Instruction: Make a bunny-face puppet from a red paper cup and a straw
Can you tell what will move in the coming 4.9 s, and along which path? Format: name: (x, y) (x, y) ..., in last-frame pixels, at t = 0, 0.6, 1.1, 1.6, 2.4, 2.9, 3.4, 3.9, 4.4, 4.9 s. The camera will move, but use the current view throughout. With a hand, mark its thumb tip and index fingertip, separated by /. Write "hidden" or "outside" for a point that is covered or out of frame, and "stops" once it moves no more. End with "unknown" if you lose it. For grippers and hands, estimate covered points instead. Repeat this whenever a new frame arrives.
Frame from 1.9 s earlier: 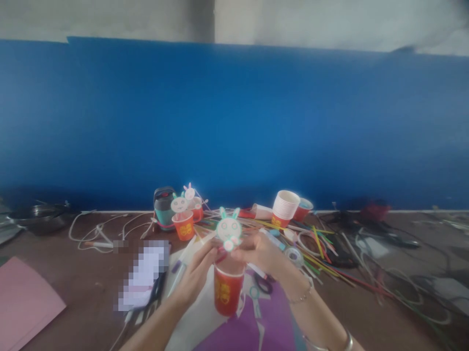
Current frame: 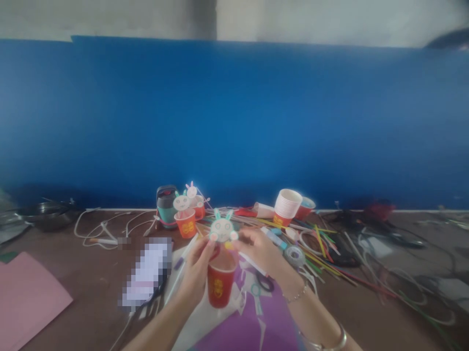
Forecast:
red paper cup bunny puppet: (221, 269) (220, 270) (229, 271) (230, 273) (230, 275) (230, 274) (232, 275) (232, 275) (229, 274) (224, 269)
left hand: (215, 241)/(217, 238) (215, 240)/(213, 238) (216, 239)/(215, 244) (216, 239)/(214, 245) (217, 240)/(215, 244) (218, 240)/(219, 245) (219, 241)/(219, 248) (221, 241)/(224, 244) (219, 239)/(222, 233) (212, 235)/(211, 237)
right hand: (232, 241)/(230, 244) (231, 240)/(229, 240) (233, 239)/(232, 239) (234, 241)/(233, 239) (234, 242)/(233, 238) (233, 239)/(231, 239) (234, 237)/(233, 246) (233, 236)/(233, 245) (234, 236)/(229, 235) (230, 249)/(226, 234)

